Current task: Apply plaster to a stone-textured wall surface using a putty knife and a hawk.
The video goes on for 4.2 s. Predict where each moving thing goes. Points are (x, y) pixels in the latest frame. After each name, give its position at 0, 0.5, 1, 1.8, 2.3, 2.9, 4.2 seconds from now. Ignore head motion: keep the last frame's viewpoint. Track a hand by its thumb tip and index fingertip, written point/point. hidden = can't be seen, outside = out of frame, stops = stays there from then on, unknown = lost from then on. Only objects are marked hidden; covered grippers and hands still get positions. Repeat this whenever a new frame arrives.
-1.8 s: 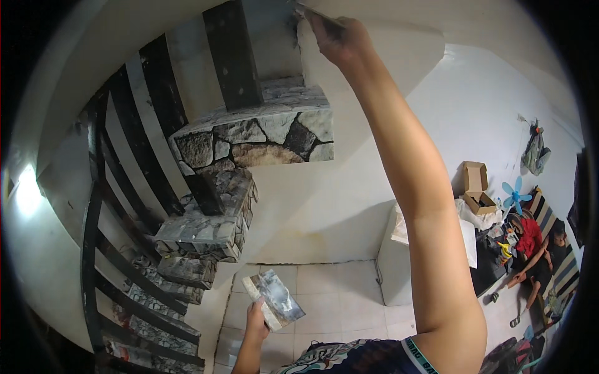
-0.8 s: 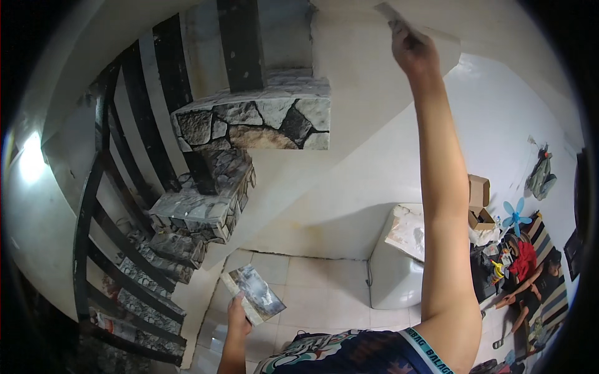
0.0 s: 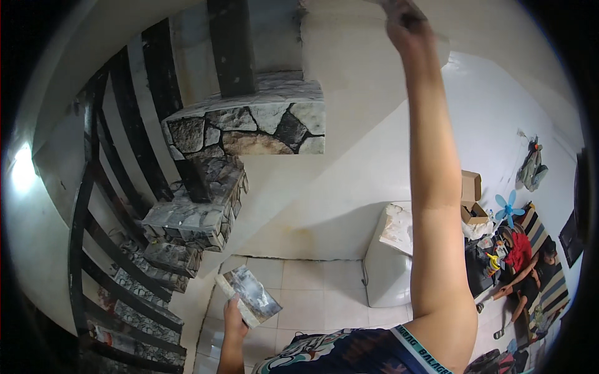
wide putty scraper with wooden handle: (249, 295) (253, 296) (253, 295) (260, 294) (250, 300) (254, 294) (235, 299)
flat metal putty blade: (401, 7) (336, 24) (387, 7) (329, 17) (330, 13) outside (313, 35)
left hand: (234, 297)/(240, 292) (241, 295)/(249, 290) (241, 294)/(249, 290) (247, 293)/(255, 289) (237, 300)/(244, 296) (242, 293)/(250, 289) (226, 298)/(235, 294)
right hand: (395, 3)/outside (344, 28)/(338, 28) (393, 8)/outside (349, 23)/(339, 15) (350, 13)/(341, 5) (404, 2)/outside (325, 32)/(317, 28)

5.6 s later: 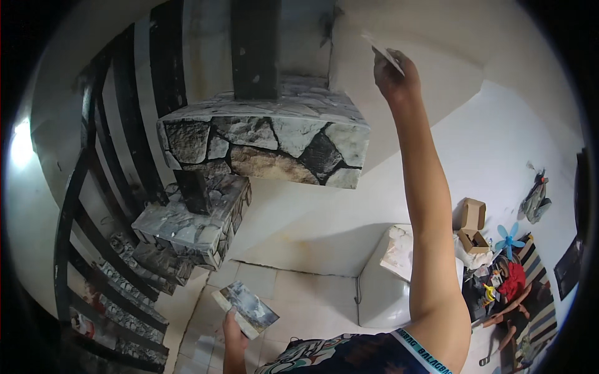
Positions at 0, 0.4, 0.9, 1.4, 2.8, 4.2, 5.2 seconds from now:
wide putty scraper with wooden handle: (246, 309) (255, 311) (263, 312) (261, 312) (267, 308) (258, 312) (262, 315)
flat metal putty blade: (386, 55) (395, 49) (374, 43) (387, 44) (345, 30) (347, 22) (367, 8)
left hand: (233, 309)/(239, 303) (241, 310)/(249, 306) (250, 311)/(259, 308) (249, 310)/(258, 307) (255, 307)/(263, 304) (246, 312)/(255, 308) (250, 313)/(258, 310)
right hand: (392, 52)/(385, 48) (404, 49)/(395, 46) (377, 44)/(376, 41) (385, 47)/(385, 42) (359, 48)/(355, 39) (348, 37)/(351, 28) (369, 20)/(372, 11)

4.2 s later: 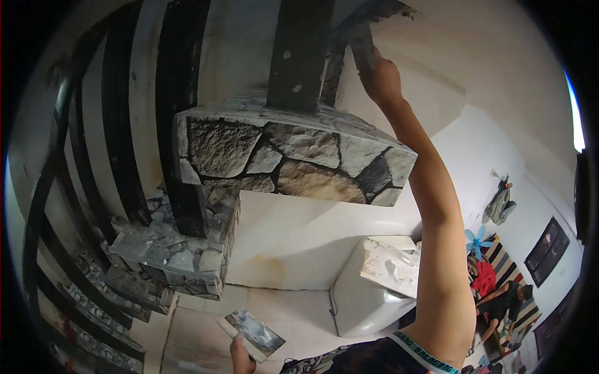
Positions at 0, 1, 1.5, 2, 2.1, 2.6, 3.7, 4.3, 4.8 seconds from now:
wide putty scraper with wooden handle: (252, 335) (256, 337) (254, 337) (256, 331) (258, 329) (256, 327) (259, 323) (294, 305) (329, 315)
flat metal putty blade: (362, 47) (383, 37) (407, 49) (381, 52) (391, 48) (395, 51) (401, 33) (433, 234) (364, 311)
left hand: (240, 336)/(247, 330) (243, 337)/(249, 332) (240, 337)/(248, 332) (243, 333)/(249, 327) (245, 331)/(251, 326) (245, 328)/(252, 322) (249, 324)/(256, 317) (281, 305)/(288, 303) (323, 313)/(327, 312)
right hand: (360, 61)/(365, 53) (384, 49)/(386, 40) (406, 59)/(407, 57) (383, 55)/(385, 54) (390, 50)/(392, 48) (399, 62)/(398, 52) (408, 49)/(409, 44) (429, 240)/(428, 235) (374, 324)/(366, 312)

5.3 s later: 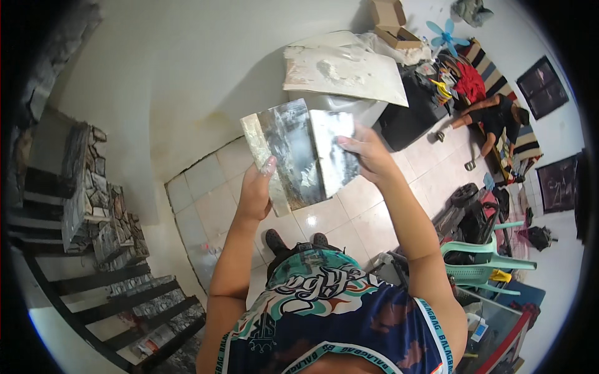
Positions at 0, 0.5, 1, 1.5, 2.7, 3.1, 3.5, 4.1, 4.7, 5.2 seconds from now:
wide putty scraper with wooden handle: (284, 157) (306, 159) (274, 152) (287, 183) (272, 156) (277, 168) (256, 149) (247, 172) (192, 182) (205, 182)
flat metal putty blade: (335, 150) (356, 158) (331, 168) (325, 164) (307, 188) (323, 179) (362, 169) (354, 148) (220, 183) (238, 184)
left hand: (271, 160)/(282, 154) (288, 159)/(301, 155) (280, 176)/(279, 169) (272, 209)/(278, 190) (264, 162)/(275, 153) (259, 168)/(273, 160) (249, 164)/(253, 157) (233, 178)/(239, 169) (174, 181)/(189, 174) (187, 177)/(202, 169)
right hand: (339, 140)/(330, 126) (358, 155)/(358, 144) (340, 166)/(345, 156) (332, 158)/(337, 148) (321, 210)/(302, 192) (340, 199)/(321, 180) (366, 174)/(364, 169) (361, 147)/(357, 133) (248, 189)/(209, 182) (261, 188)/(237, 187)

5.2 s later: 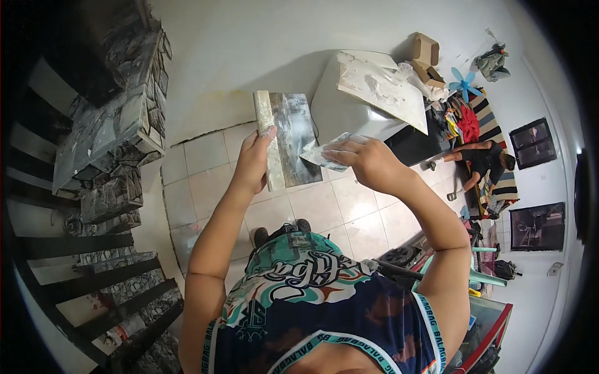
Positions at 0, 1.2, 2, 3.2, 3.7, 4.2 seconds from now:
wide putty scraper with wooden handle: (288, 140) (263, 159) (221, 182) (231, 182) (224, 189) hidden
left hand: (274, 128)/(284, 127) (249, 157)/(255, 152) (208, 186)/(213, 178) (219, 184)/(224, 178) (212, 192)/(216, 185) unknown

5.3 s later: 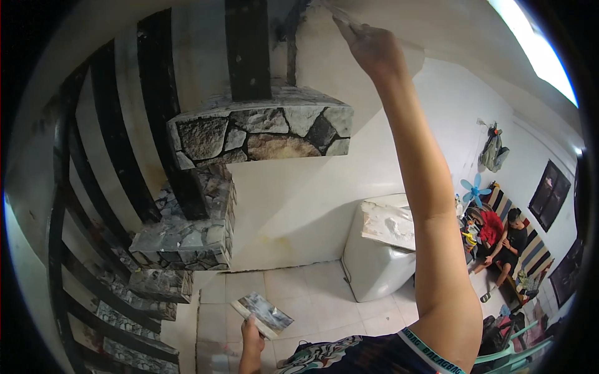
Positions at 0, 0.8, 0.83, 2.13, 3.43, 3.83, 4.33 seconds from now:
wide putty scraper with wooden handle: (262, 314) (270, 313) (270, 313) (274, 315) (278, 317) stops
flat metal putty blade: (346, 22) (360, 44) (354, 43) (335, 34) (312, 10) (326, 12) (337, 11)
left hand: (252, 315)/(256, 312) (259, 312)/(263, 308) (259, 313)/(263, 308) (264, 314)/(269, 312) (268, 316)/(274, 314) stops
right hand: (364, 21)/(352, 12) (372, 45)/(362, 33) (369, 45)/(361, 35) (346, 43)/(341, 33) (305, 43)/(306, 39) (338, 46)/(337, 43) (353, 38)/(347, 32)

